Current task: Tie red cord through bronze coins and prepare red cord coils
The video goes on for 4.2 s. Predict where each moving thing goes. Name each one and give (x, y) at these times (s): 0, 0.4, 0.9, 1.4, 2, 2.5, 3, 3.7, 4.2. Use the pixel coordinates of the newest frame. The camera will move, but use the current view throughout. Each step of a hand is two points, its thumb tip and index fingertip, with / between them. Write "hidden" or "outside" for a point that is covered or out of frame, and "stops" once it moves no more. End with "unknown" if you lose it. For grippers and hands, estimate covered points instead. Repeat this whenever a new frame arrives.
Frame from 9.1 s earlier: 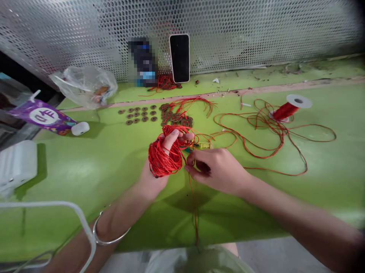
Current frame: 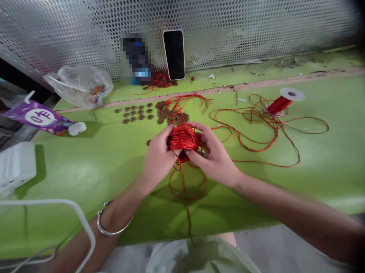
red cord coil: (183, 141) (183, 142) (193, 141) (193, 141) (195, 138) (200, 134) (207, 128) (199, 140) (197, 141)
left hand: (181, 144)/(185, 134) (177, 146)/(182, 138) (195, 150)/(200, 142) (189, 144)/(190, 137) (194, 137)/(195, 138) (193, 135)/(189, 126) (192, 142)/(191, 143) (183, 129)/(182, 134) (185, 133)/(183, 128)
right hand: (188, 152)/(187, 126) (181, 162)/(185, 127) (198, 144)/(192, 115) (195, 141)/(190, 141) (197, 141)/(196, 140) (202, 127)/(201, 140) (212, 116)/(201, 127) (205, 130)/(208, 144) (199, 138)/(199, 146)

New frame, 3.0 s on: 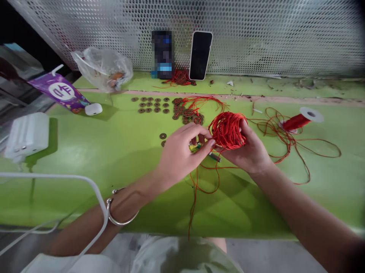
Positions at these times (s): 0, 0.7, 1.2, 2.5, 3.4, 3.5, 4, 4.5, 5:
red cord coil: (228, 130) (221, 139) (219, 140) (218, 135) (217, 135) (218, 136) (217, 137) (211, 139) (225, 130)
left hand: (213, 141)/(211, 142) (208, 126)/(206, 131) (209, 131)/(207, 125) (220, 140)/(218, 142) (234, 178)/(241, 176) (232, 172)/(238, 170) (219, 146)/(211, 122) (203, 138)/(204, 131) (211, 149)/(208, 150)
right hand: (237, 119)/(221, 128) (229, 131)/(226, 146) (222, 138)/(220, 146) (219, 133)/(216, 137) (219, 132)/(214, 132) (219, 132)/(215, 137) (221, 135)/(221, 148) (224, 133)/(227, 151) (232, 125)/(230, 132)

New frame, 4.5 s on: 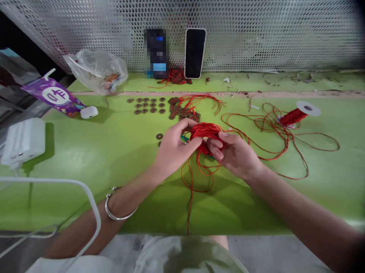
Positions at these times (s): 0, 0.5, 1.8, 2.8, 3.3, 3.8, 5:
red cord coil: (206, 138) (220, 129) (211, 142) (205, 136) (206, 138) (222, 127) (244, 115)
left hand: (199, 137)/(199, 130) (207, 148)/(204, 149) (207, 153)/(210, 131) (204, 137)/(202, 135) (210, 139)/(208, 136) (210, 133)/(206, 125) (176, 116)/(181, 119)
right hand: (218, 131)/(222, 149) (226, 123)/(225, 130) (215, 138)/(217, 150) (214, 139)/(213, 147) (221, 133)/(224, 147) (237, 116)/(234, 133) (259, 102)/(265, 114)

